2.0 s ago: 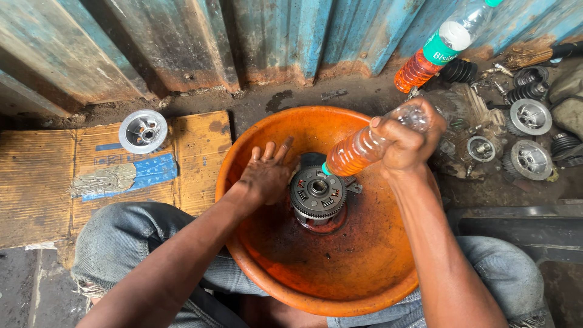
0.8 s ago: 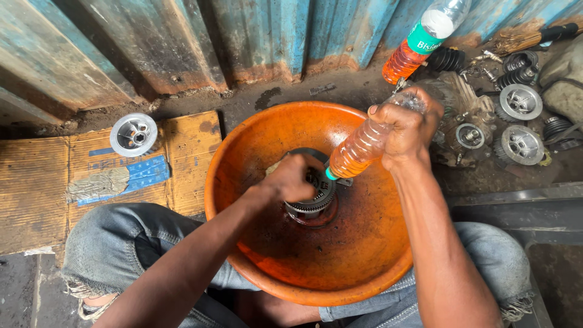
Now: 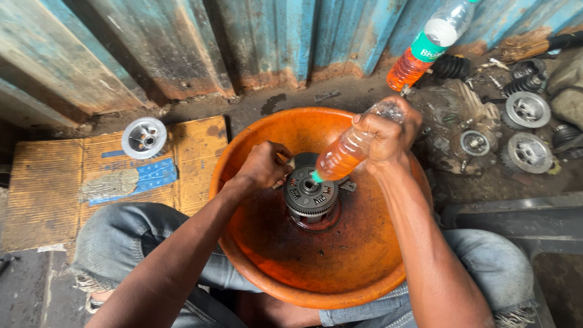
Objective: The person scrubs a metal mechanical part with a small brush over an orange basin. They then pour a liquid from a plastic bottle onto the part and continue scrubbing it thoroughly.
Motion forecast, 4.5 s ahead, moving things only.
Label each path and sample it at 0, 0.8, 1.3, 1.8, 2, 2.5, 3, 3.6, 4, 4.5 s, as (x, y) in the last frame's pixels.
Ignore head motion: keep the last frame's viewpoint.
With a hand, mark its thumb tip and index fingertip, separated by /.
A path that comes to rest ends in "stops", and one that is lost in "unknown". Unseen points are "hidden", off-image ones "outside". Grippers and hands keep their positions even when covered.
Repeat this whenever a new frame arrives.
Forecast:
unlabeled plastic bottle of orange liquid with green cap: (358, 143) (331, 146) (327, 149) (333, 141) (339, 143) (353, 143) (357, 138) (361, 144) (362, 141) (364, 153)
left hand: (284, 169)/(287, 158) (307, 204)/(306, 168) (282, 194)/(286, 180) (276, 157)/(278, 159) (284, 173)/(289, 168) (295, 206)/(309, 192) (302, 216)/(305, 201) (303, 182)/(316, 158) (309, 186)/(316, 154) (299, 196)/(300, 164)
right hand: (366, 119)/(375, 114) (337, 122)/(347, 120) (327, 128)/(336, 123) (337, 125)/(342, 120) (337, 124)/(347, 119) (358, 120)/(365, 115) (366, 115)/(375, 110) (378, 115)/(390, 112) (377, 117)/(388, 112) (375, 120)/(386, 119)

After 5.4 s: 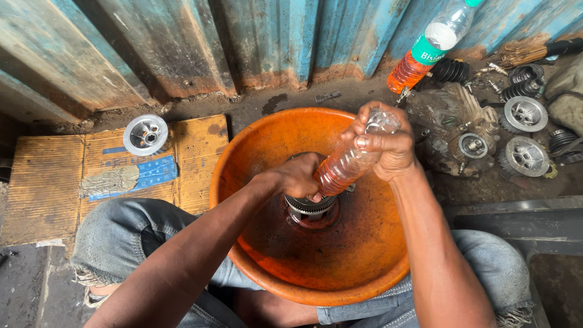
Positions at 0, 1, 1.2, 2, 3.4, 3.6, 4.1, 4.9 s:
unlabeled plastic bottle of orange liquid with green cap: (355, 155) (373, 157) (383, 146) (386, 132) (375, 139) (377, 137) (378, 139) (388, 134)
metal clutch basket with gear ring: (312, 193) (312, 192) (309, 192) (311, 178) (310, 171) (307, 168) (300, 164) (292, 153)
left hand: (324, 196)/(335, 176) (330, 217)/(326, 162) (324, 211)/(324, 163) (318, 194)/(302, 149) (296, 140)/(318, 157) (288, 139)/(315, 155) (272, 140)/(310, 151) (260, 157)/(310, 156)
right hand: (360, 141)/(364, 118) (386, 125)/(392, 117) (402, 113)/(412, 107) (424, 95)/(437, 103) (405, 107)/(413, 99) (406, 106)/(413, 95) (403, 106)/(421, 103) (419, 101)/(431, 100)

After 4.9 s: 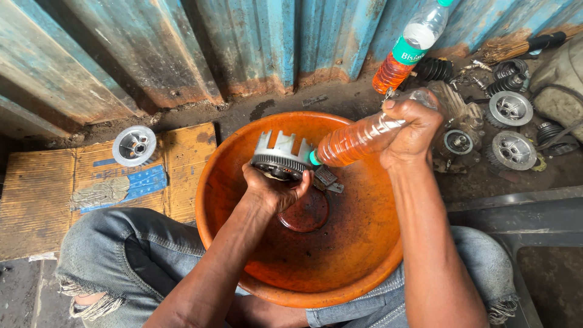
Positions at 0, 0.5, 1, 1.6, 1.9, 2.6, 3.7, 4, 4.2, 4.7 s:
unlabeled plastic bottle of orange liquid with green cap: (369, 136) (375, 135) (375, 126) (374, 135) (375, 135) (369, 129) (356, 133) (352, 136) (355, 140) (364, 125)
metal clutch basket with gear ring: (281, 158) (278, 160) (296, 176) (299, 174) (298, 176) (298, 180) (293, 170) (299, 175) (294, 169) (293, 172)
left hand: (250, 162)/(299, 160) (254, 168)/(303, 164) (294, 161)/(279, 156) (313, 202)/(289, 144) (313, 187)/(281, 147) (293, 153)/(295, 164) (278, 138)/(296, 162) (292, 143)/(308, 166) (284, 136)/(300, 164) (280, 139)/(303, 166)
right hand: (396, 103)/(409, 101) (410, 104)/(422, 105) (421, 91)/(430, 102) (407, 96)/(417, 102) (407, 98)/(416, 104) (400, 96)/(403, 85) (379, 105)/(392, 99) (374, 109)/(387, 103) (373, 114)/(385, 108) (392, 96)/(398, 94)

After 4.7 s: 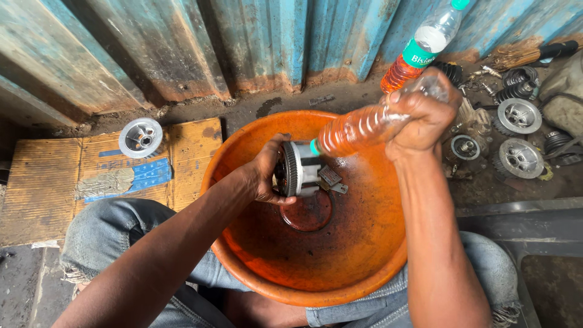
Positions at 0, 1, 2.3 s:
unlabeled plastic bottle of orange liquid with green cap: (375, 123) (360, 144) (376, 129)
left hand: (288, 135)/(309, 163) (265, 133)/(297, 165) (312, 194)/(282, 141)
right hand: (405, 95)/(412, 93) (372, 120)/(389, 118) (409, 99)/(417, 98)

